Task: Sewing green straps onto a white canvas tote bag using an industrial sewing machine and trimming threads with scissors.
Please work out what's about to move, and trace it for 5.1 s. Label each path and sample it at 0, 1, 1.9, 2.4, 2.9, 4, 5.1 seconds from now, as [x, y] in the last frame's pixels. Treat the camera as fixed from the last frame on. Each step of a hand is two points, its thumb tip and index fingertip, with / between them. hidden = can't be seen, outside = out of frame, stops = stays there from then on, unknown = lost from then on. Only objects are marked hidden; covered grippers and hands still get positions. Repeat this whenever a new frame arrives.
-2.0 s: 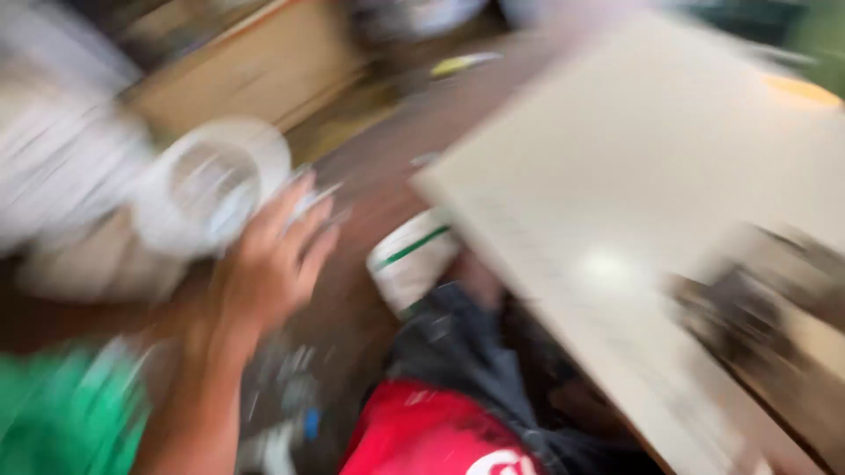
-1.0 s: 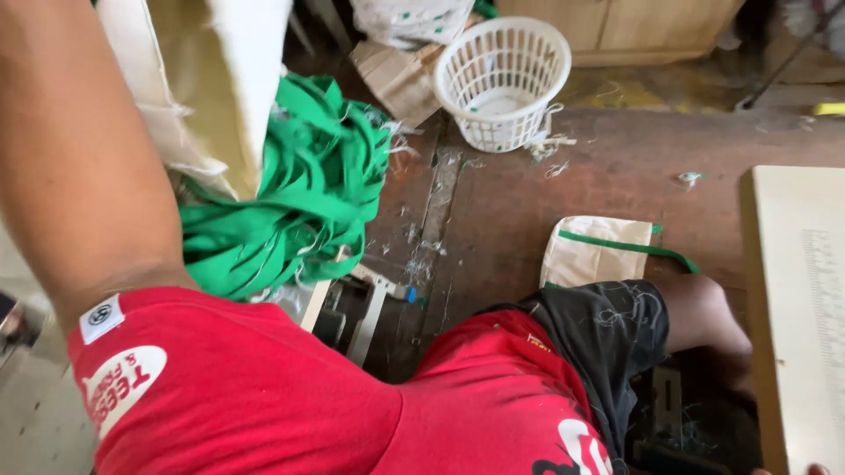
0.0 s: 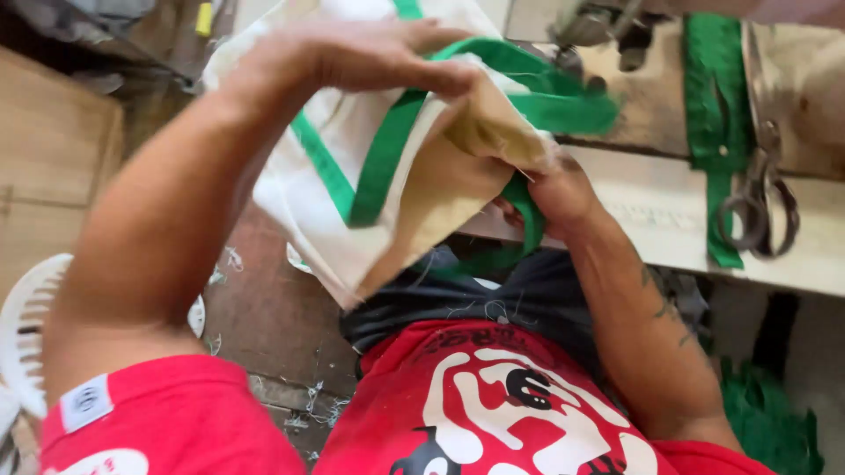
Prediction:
white canvas tote bag with green straps: [383, 152] [277, 139] [386, 173] [385, 170] [374, 197] [342, 152] [327, 115]
large metal scissors: [763, 152] [763, 152] [763, 152] [772, 160] [668, 221] [535, 161] [534, 240]
left hand: [473, 81]/[488, 50] [216, 34]/[221, 24] [471, 134]/[461, 65] [466, 142]/[448, 69] [452, 158]/[408, 86] [409, 104]/[361, 53] [433, 187]/[436, 120]
right hand: [503, 146]/[495, 175] [370, 269]/[360, 277] [516, 278]/[512, 279] [753, 231]/[785, 187] [696, 391]/[670, 326] [555, 314]/[591, 230] [566, 374]/[545, 309]

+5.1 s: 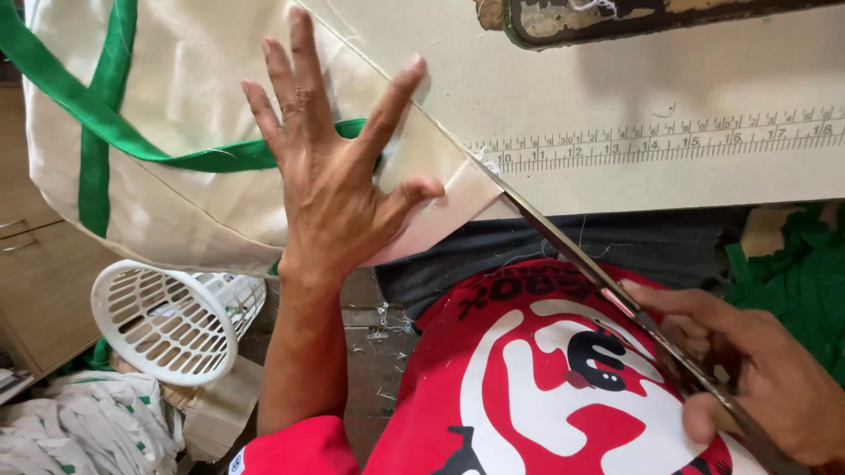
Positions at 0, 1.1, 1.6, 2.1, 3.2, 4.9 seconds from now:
white canvas tote bag with green straps: [244, 139] [201, 129] [254, 166] [298, 143] [237, 198] [390, 98]
large metal scissors: [636, 313] hidden hidden hidden hidden outside
left hand: [443, 196]/[418, 64] [324, 187]/[320, 200] [512, 197]/[484, 126] outside [124, 170]/[61, 94] unknown

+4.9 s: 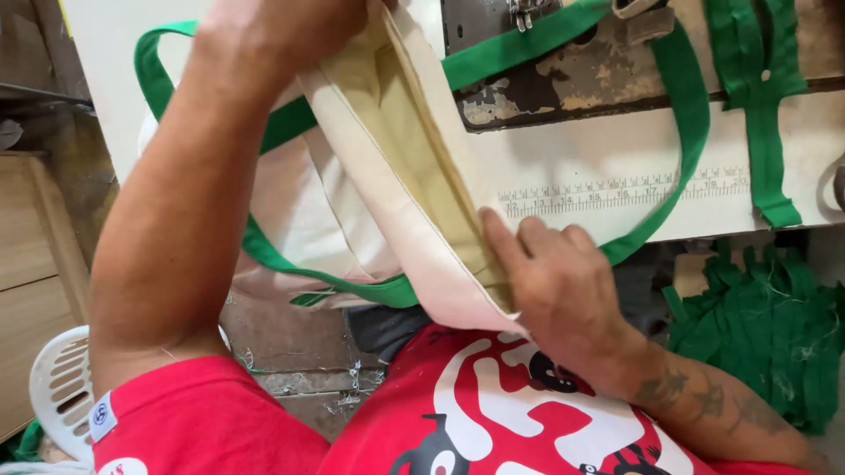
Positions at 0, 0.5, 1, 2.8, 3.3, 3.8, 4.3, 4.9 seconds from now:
white canvas tote bag with green straps: [363, 178] [369, 201] [361, 200] [366, 209] [353, 212] [344, 208] [341, 204] [334, 204]
right hand: [501, 249]/[488, 211] [456, 159]/[440, 102] [438, 202]/[424, 111] [516, 272]/[510, 246] [490, 195]/[491, 178] [446, 180]/[441, 153] [452, 157]/[478, 124] [452, 182]/[441, 167]

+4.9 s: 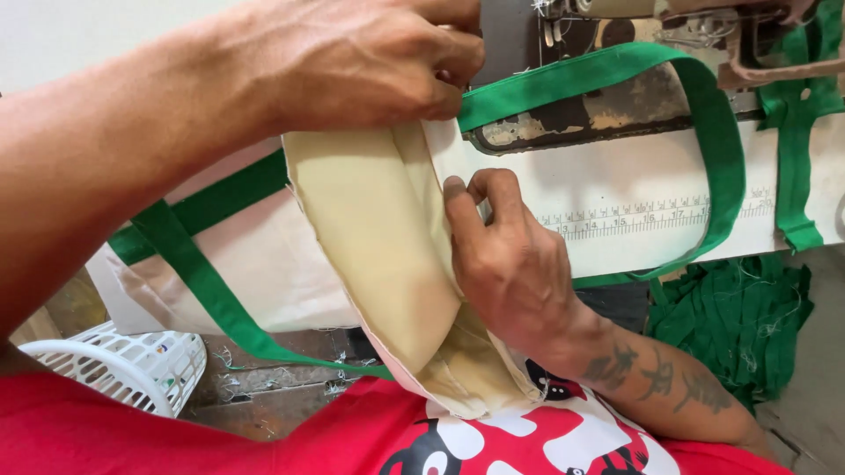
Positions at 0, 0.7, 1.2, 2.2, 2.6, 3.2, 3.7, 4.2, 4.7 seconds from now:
white canvas tote bag with green straps: [330, 231] [291, 237] [322, 260] [302, 220] [297, 240] [329, 200] [396, 182] [460, 174] [652, 352]
left hand: [426, 103]/[414, 98] [437, 155]/[413, 70] [299, 88]/[343, 28] [438, 159]/[382, 55] [462, 140]/[460, 82] [474, 141]/outside [536, 128]/outside [529, 125]/outside [591, 370]/[663, 273]
right hand: [467, 202]/[454, 185] [438, 237]/[434, 183] [442, 204]/[429, 138] [439, 192]/[429, 125] [441, 195]/[436, 138] [476, 160]/[471, 88] [537, 146]/[546, 76] [564, 124]/[586, 45] outside

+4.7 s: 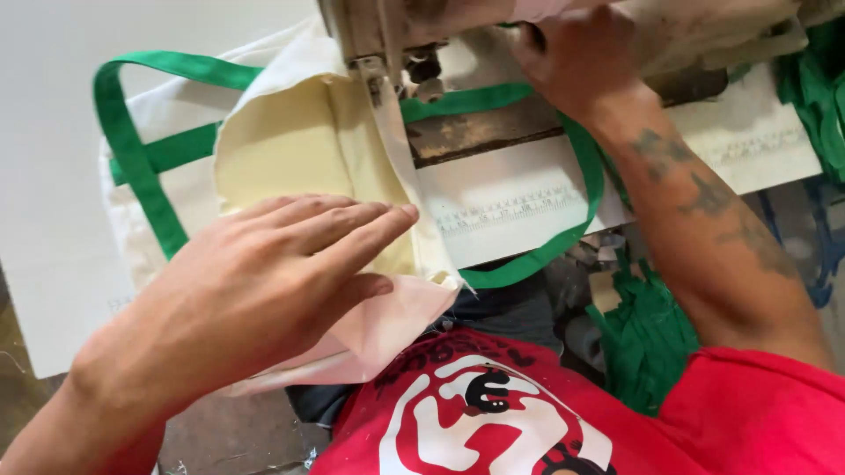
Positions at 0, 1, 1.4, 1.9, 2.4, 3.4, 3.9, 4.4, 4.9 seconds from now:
white canvas tote bag with green straps: [277, 191] [206, 381] [206, 381] [206, 381] [274, 221] [270, 184] [272, 190] [266, 190] [266, 193]
green zipper panel: [816, 86] [512, 286] [417, 315] [349, 308] [374, 216] [384, 204] [390, 203] [382, 204] [380, 205]
left hand: [387, 298]/[409, 218] [356, 405]/[283, 236] [412, 304]/[437, 223] [345, 246]/[326, 229] [361, 124]/[324, 102] [388, 174]/[369, 116] [395, 179]/[369, 99] [394, 170]/[364, 111] [390, 174]/[365, 111]
right hand: [527, 24]/[540, 32] [658, 214]/[631, 214] [627, 221]/[606, 60] [416, 362]/[415, 307] [403, 193]/[380, 179] [424, 186]/[433, 171] [411, 193]/[413, 184] [402, 166]/[396, 123] [400, 170]/[387, 126]

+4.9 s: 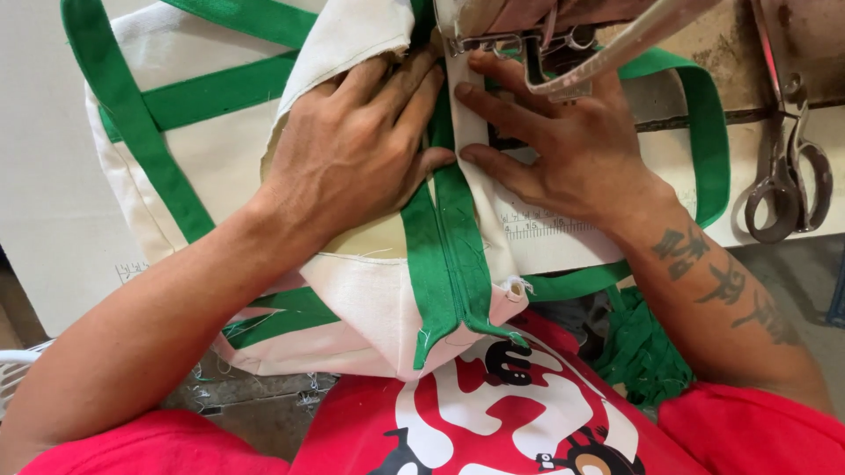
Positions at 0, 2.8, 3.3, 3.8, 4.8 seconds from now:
white canvas tote bag with green straps: [304, 191] [319, 230] [318, 224] [299, 235] [373, 340]
green zipper panel: [444, 205] [435, 190] [435, 184] [437, 191] [478, 330]
left hand: [454, 151]/[436, 62] [449, 149]/[455, 95] [449, 146]/[456, 93] [448, 153]/[458, 98] outside/[485, 437]

